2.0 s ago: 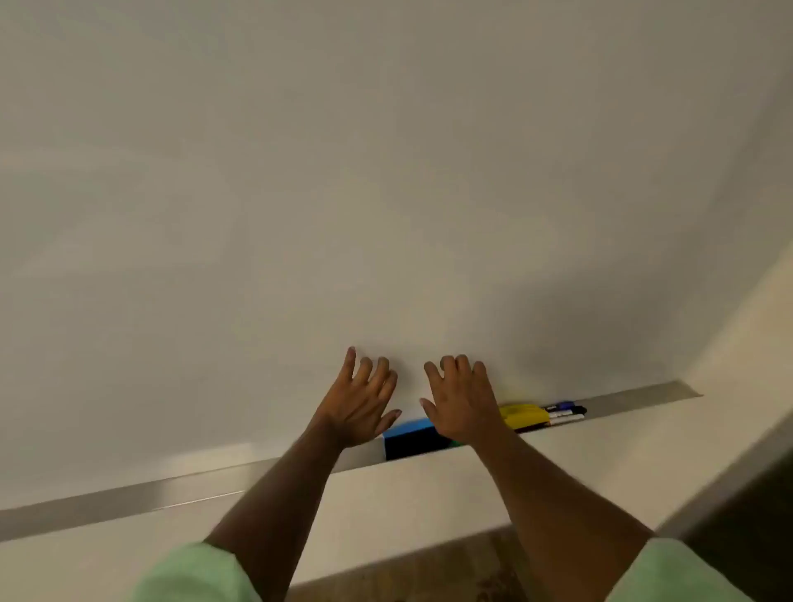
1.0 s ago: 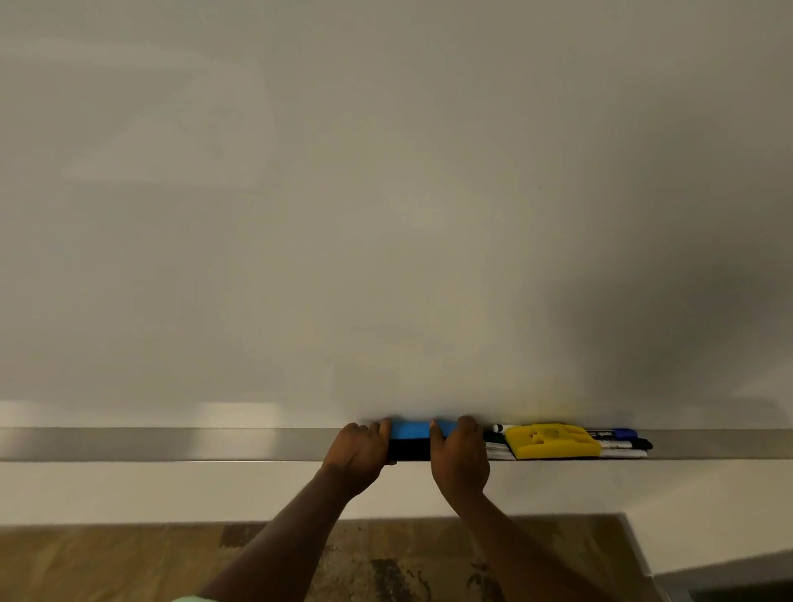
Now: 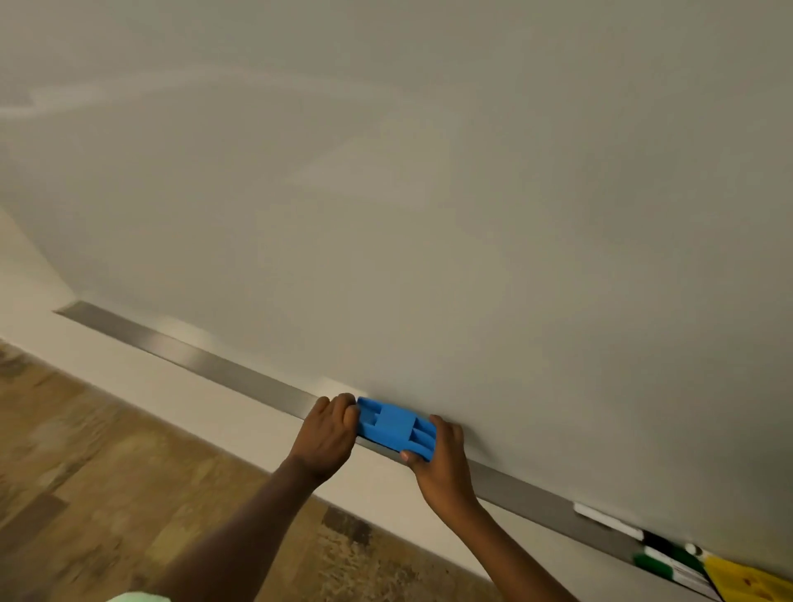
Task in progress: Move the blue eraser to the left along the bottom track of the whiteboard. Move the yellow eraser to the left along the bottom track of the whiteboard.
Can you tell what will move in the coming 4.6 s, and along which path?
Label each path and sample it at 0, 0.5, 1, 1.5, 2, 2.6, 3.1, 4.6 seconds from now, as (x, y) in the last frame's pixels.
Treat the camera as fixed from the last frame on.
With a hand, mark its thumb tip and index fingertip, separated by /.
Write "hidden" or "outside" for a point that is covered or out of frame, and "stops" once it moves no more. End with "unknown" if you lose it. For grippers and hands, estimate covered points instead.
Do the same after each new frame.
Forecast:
blue eraser: (394, 427) (284, 389) (245, 378) (244, 377) (237, 374) stops
left hand: (351, 423)/(350, 419) (249, 411)/(247, 394) (203, 397)/(209, 379) (196, 389)/(201, 379) (181, 391)/(187, 381) (288, 417)/(272, 396) (463, 504)/(450, 461) outside/(731, 593)
right hand: (403, 450)/(428, 416) (288, 408)/(308, 378) (251, 407)/(259, 383) (244, 430)/(251, 402) (249, 400)/(255, 371) (312, 434)/(317, 425) (481, 471)/(494, 472) outside

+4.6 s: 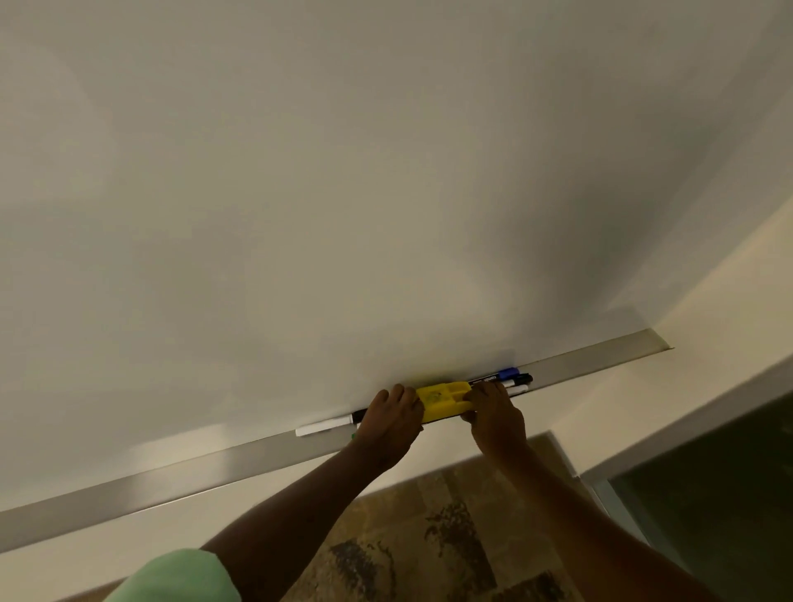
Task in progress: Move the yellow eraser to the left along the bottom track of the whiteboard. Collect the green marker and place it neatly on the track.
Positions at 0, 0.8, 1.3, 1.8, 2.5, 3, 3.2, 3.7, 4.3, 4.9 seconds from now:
yellow eraser: (444, 400) (316, 429) (124, 479) outside outside outside outside outside outside outside
left hand: (413, 437)/(407, 418) (261, 466)/(248, 458) (15, 537)/(3, 504) outside outside outside outside outside (23, 517)/(35, 498) (265, 489)/(265, 458)
right hand: (465, 427)/(469, 412) (318, 458)/(324, 424) (100, 519)/(84, 486) outside outside outside outside outside (47, 507)/(57, 478) (306, 462)/(309, 447)

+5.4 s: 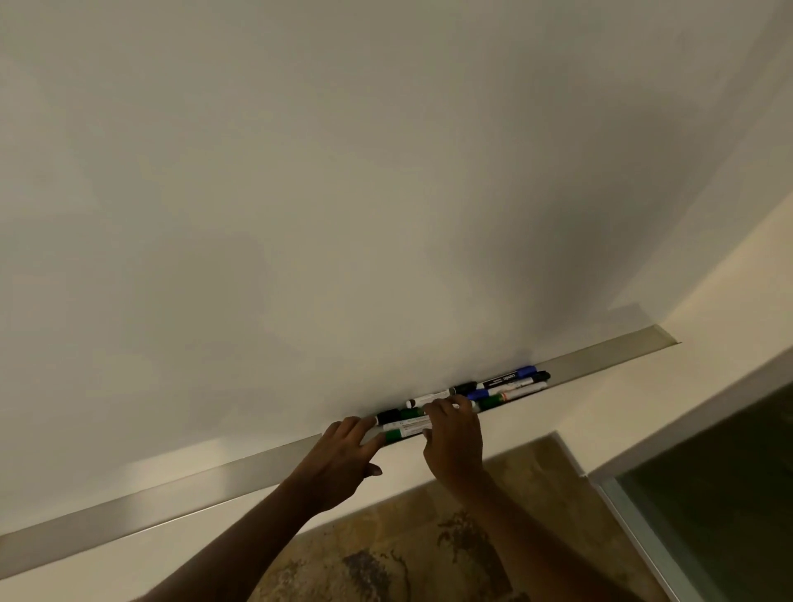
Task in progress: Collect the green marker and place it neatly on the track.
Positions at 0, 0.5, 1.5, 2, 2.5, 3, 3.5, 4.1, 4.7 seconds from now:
green-capped marker with black label: (408, 431) (410, 431) (380, 444) (381, 446) (386, 427) (392, 414) (396, 394) (402, 382) (406, 381)
green-capped marker with orange label: (419, 412) (419, 412) (419, 412) (419, 412) (431, 409) (440, 409) (422, 391) (414, 386) (419, 385)
left hand: (369, 491)/(380, 443) (379, 484)/(387, 437) (403, 445)/(399, 445) (401, 446)/(401, 453) (400, 437)/(392, 431) (404, 429)/(395, 413) (411, 410)/(411, 398) (425, 402)/(422, 404) (426, 400)/(417, 391)
right hand: (425, 451)/(429, 422) (442, 449)/(441, 428) (399, 447)/(404, 433) (463, 411)/(463, 397) (471, 410)/(466, 396) (485, 423)/(485, 411) (435, 425)/(443, 420) (424, 426)/(421, 426) (536, 393)/(549, 381)

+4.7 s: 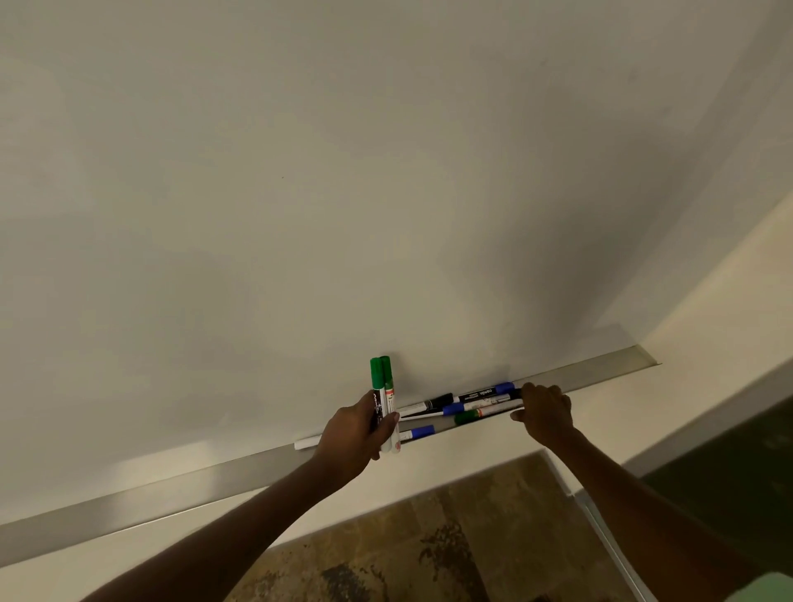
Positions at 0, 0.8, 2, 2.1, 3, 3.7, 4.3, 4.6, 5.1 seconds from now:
green-capped marker with black label: (378, 393) (372, 401) (379, 406) (379, 406) (358, 412) (280, 424) (124, 452) outside outside
green-capped marker with orange label: (390, 397) (384, 404) (392, 408) (392, 408) (371, 411) (285, 421) (120, 448) outside outside
green-capped marker with orange label: (488, 411) (487, 410) (491, 409) (491, 409) (417, 399) (276, 401) (58, 456) outside outside
left hand: (394, 413)/(388, 403) (387, 421)/(382, 416) (395, 425)/(389, 419) (395, 425)/(389, 420) (379, 431)/(376, 424) (298, 434)/(289, 420) (141, 462)/(148, 443) (26, 491)/(32, 477) outside
right hand: (512, 410)/(526, 398) (503, 414)/(515, 400) (515, 418)/(519, 399) (510, 406)/(511, 392) (428, 426)/(425, 427) (307, 441)/(292, 434) (153, 502)/(149, 471) (50, 534)/(19, 506) outside

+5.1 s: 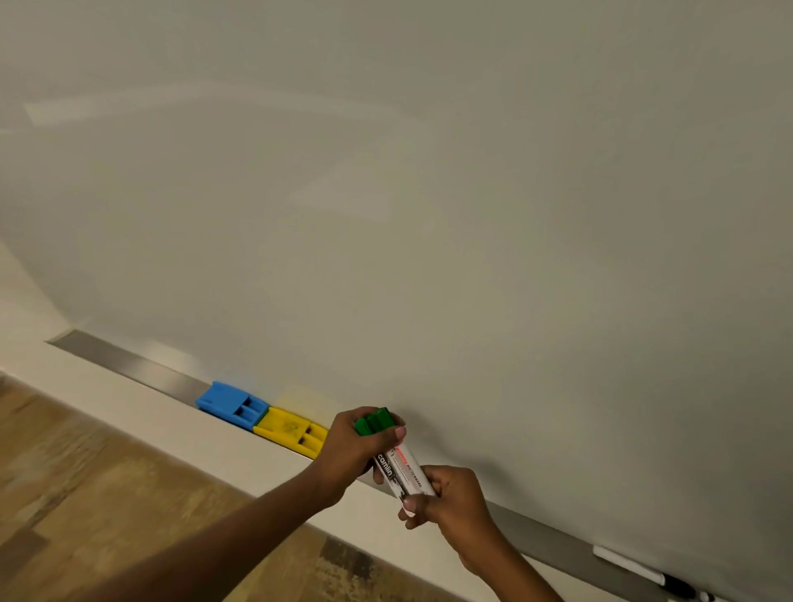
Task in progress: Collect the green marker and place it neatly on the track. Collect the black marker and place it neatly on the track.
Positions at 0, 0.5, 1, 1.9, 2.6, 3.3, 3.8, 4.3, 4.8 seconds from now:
green-capped marker with black label: (383, 462) (363, 455) (368, 465) (356, 474) (359, 475) (354, 474) (369, 479) (349, 470) (349, 470)
green-capped marker with orange label: (394, 459) (371, 450) (374, 458) (360, 464) (361, 464) (358, 463) (371, 468) (356, 461) (356, 461)
green-capped marker with orange label: (404, 456) (379, 445) (381, 451) (364, 455) (364, 454) (363, 453) (369, 457) (362, 452) (362, 452)
left hand: (404, 431)/(403, 426) (368, 414)/(364, 423) (343, 419)/(314, 389) (331, 493)/(344, 447) (332, 487)/(344, 444) (332, 482)/(347, 441) (360, 476)/(351, 480) (469, 525)/(459, 505) (560, 575)/(552, 555)
right hand: (404, 504)/(397, 476) (393, 463)/(382, 459) (391, 470)/(385, 468) (384, 469)/(384, 470) (377, 455)/(385, 468) (372, 456)/(378, 466) (403, 464)/(416, 468) (510, 508)/(525, 513) (633, 563)/(663, 589)

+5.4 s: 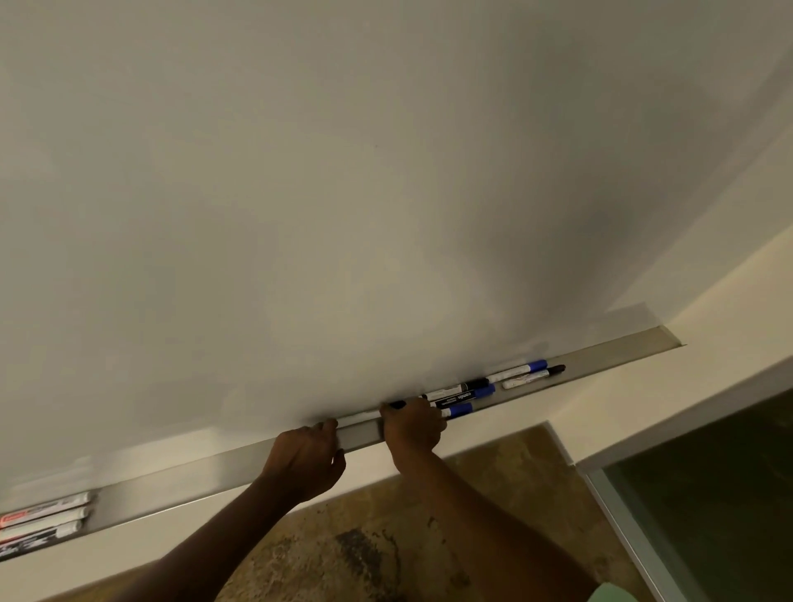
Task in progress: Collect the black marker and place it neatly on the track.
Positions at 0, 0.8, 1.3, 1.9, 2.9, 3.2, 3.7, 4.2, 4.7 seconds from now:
black-capped white marker: (369, 415) (373, 408) (368, 414) (358, 424) (352, 429) (356, 431) (364, 427) (378, 409) (394, 429)
black-capped white marker: (455, 390) (455, 390) (455, 390) (442, 394) (423, 401) (432, 398) (438, 395) (411, 412) (411, 413)
left hand: (330, 464)/(326, 442) (344, 461)/(332, 426) (376, 411)/(357, 430) (357, 443)/(344, 447) (352, 457)/(344, 453) (357, 456)/(349, 451) (364, 454)/(358, 448) (370, 426)/(368, 424) (408, 454)/(376, 424)
right hand: (381, 404)/(411, 409) (387, 395)/(401, 394) (387, 395)/(396, 392) (460, 386)/(483, 399) (447, 396)/(447, 395) (466, 403)/(466, 400) (478, 399)/(472, 394) (438, 423)/(438, 413) (421, 418)/(408, 394)

